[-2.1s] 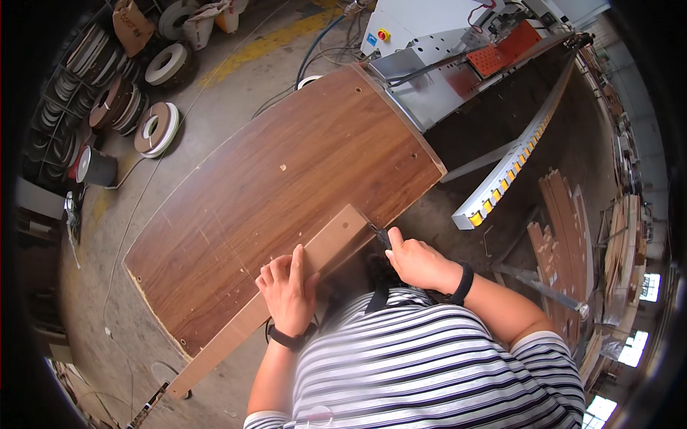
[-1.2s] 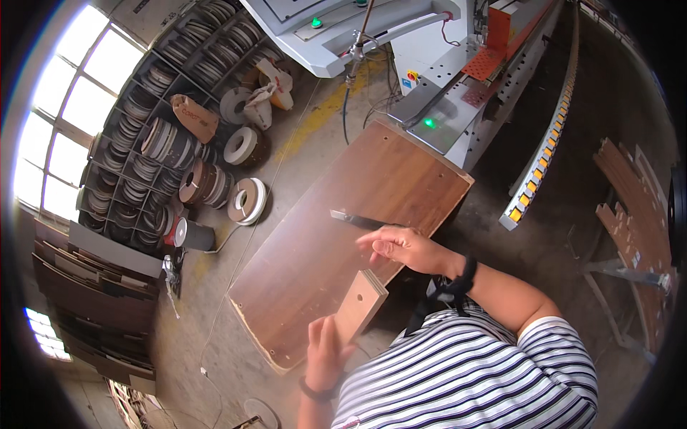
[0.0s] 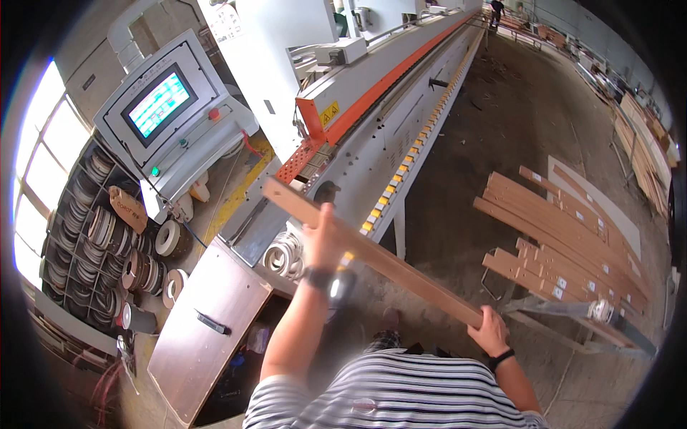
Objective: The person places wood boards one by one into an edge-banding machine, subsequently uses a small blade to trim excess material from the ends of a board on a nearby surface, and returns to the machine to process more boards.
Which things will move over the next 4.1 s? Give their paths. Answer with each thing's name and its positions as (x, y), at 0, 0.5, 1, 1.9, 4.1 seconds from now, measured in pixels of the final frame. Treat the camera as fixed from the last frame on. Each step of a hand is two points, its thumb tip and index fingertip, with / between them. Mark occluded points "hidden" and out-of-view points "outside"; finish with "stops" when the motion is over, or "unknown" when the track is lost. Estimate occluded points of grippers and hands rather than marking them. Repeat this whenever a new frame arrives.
short wood board with end hole: (374, 255) (395, 220) (392, 209) (408, 195) (480, 56)
left hand: (328, 202)/(331, 214) (352, 177)/(343, 185) (338, 175)/(325, 187) (329, 167)/(321, 165) (340, 176)/(334, 187)
right hand: (469, 323)/(480, 309) (479, 282)/(485, 265) (465, 251)/(470, 235) (471, 208)/(472, 196) (466, 246)/(470, 230)

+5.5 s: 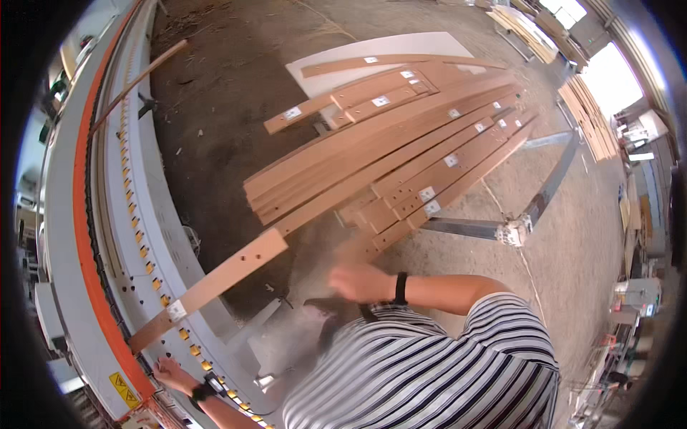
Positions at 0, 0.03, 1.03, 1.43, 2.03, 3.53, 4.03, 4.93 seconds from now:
short plain wood board with end hole: hidden hidden (354, 267) (285, 335) (240, 365) (238, 363) (266, 300) outside
left hand: (160, 356)/(155, 358) (166, 356)/(159, 357) (298, 305)/(298, 301) (196, 391)/(206, 378) (186, 383)/(192, 382) (188, 386)/(192, 384) (222, 412)/(184, 408) outside
right hand: (337, 286)/(329, 281) (354, 273)/(346, 267) (341, 288)/(328, 281) (365, 267)/(355, 255) (333, 328)/(295, 310) (331, 305)/(304, 289) (366, 190)/(357, 179) (332, 325)/(321, 323)

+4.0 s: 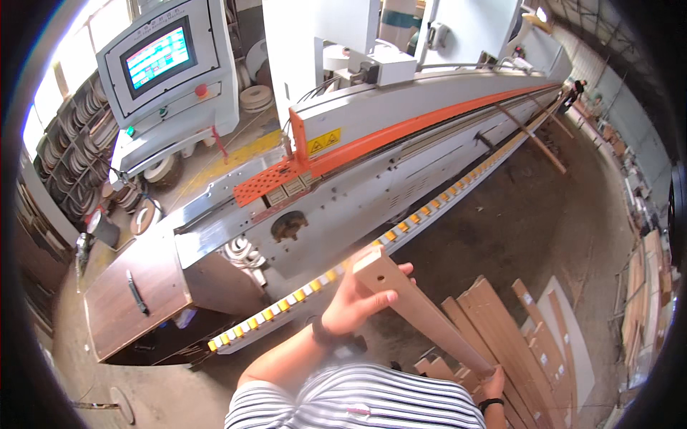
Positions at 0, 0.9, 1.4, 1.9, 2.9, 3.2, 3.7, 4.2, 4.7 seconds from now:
black utility knife: (137, 293) (137, 293) (137, 293) (137, 293) (150, 328) (151, 333) (159, 333) (131, 292) (137, 306)
short plain wood board with end hole: (427, 317) (260, 340) hidden (116, 391) (118, 334) (118, 334) (116, 337) (116, 352) (94, 335)
left hand: (393, 293)/(381, 245) (245, 338)/(231, 332) (111, 411)/(106, 413) (116, 377)/(105, 366) (122, 340)/(125, 318) (121, 339)/(125, 318) (121, 342)/(125, 320) (124, 375)/(123, 351) (114, 345)/(105, 330)
right hand: (483, 375)/(492, 367) (401, 372)/(407, 363) (224, 378)/(224, 372) (163, 279)/(153, 264) (163, 340)/(166, 333) (162, 345)/(167, 342) (170, 345)/(174, 341) (148, 311)/(147, 296) (185, 373)/(187, 358)

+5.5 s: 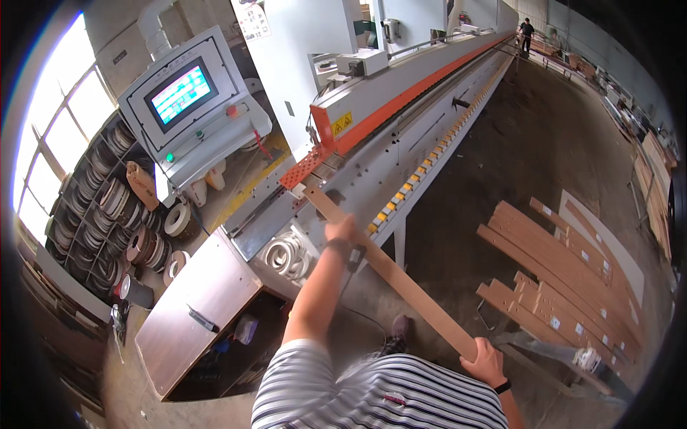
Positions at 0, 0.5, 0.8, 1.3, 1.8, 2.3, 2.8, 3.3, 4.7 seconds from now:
short plain wood board with end hole: (391, 272) (389, 237) (387, 232) (399, 219) (422, 202) (496, 89) stops
long wood board with white label and green sticker: (542, 277) (542, 277) (542, 277) (542, 277) (542, 277) (556, 290) (545, 286) (487, 282) (449, 263)
left hand: (351, 211)/(348, 218) (342, 190)/(335, 198) (338, 187)/(327, 197) (351, 176)/(341, 187) (353, 169)/(348, 171) (435, 260)/(433, 257) (449, 232)/(451, 233) (343, 193)/(332, 203) (352, 180)/(339, 192)
right hand: (462, 355)/(475, 340) (458, 302)/(467, 286) (463, 290)/(472, 276) (475, 276)/(482, 260) (495, 231)/(501, 219) (511, 261)/(511, 258) (505, 274)/(510, 256) (525, 309)/(532, 297) (485, 288)/(493, 275)

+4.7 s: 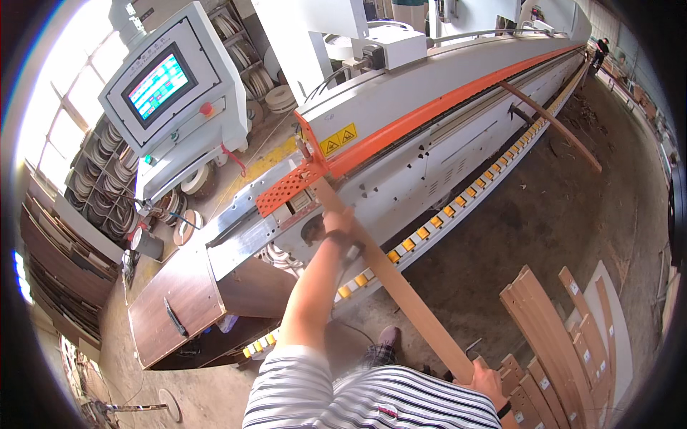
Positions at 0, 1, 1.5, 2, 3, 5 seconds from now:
long wood board with white label and green sticker: (435, 332) (610, 107) stops
long drilled wood board with white label: hidden (539, 375) (541, 392) (513, 401) (454, 346) (598, 177)
left hand: (353, 203)/(337, 209) (383, 294)/(381, 280) (408, 307)/(411, 307) (371, 292)/(376, 289) (343, 217)/(321, 224) (385, 233)/(383, 220)
right hand: (454, 382)/(473, 367) (536, 329)/(544, 319) (500, 366)/(510, 352) (462, 367)/(470, 360) (477, 383)/(479, 380) (492, 381)/(494, 373)

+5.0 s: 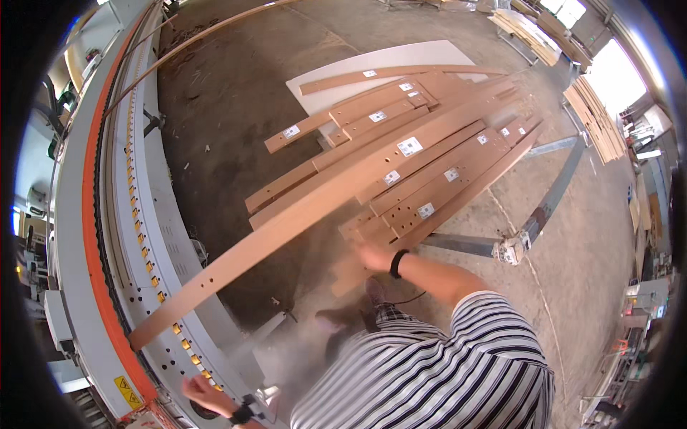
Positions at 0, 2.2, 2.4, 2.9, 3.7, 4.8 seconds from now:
short plain wood board: (386, 252) (214, 425) (207, 413) (198, 336) (87, 249) (87, 249)
wood board with several drilled holes: hidden hidden hidden (364, 169) (427, 171) (235, 392)
left hand: (195, 376)/(186, 374) (188, 393)/(197, 398) (176, 384)/(189, 388) (165, 388)/(158, 385) (296, 353)/(292, 350) (188, 374)/(197, 379)
right hand: (358, 253)/(350, 249) (291, 345)/(299, 330) (279, 336)/(288, 321) (264, 319)/(266, 312) (374, 217)/(373, 207) (326, 343)/(315, 321)

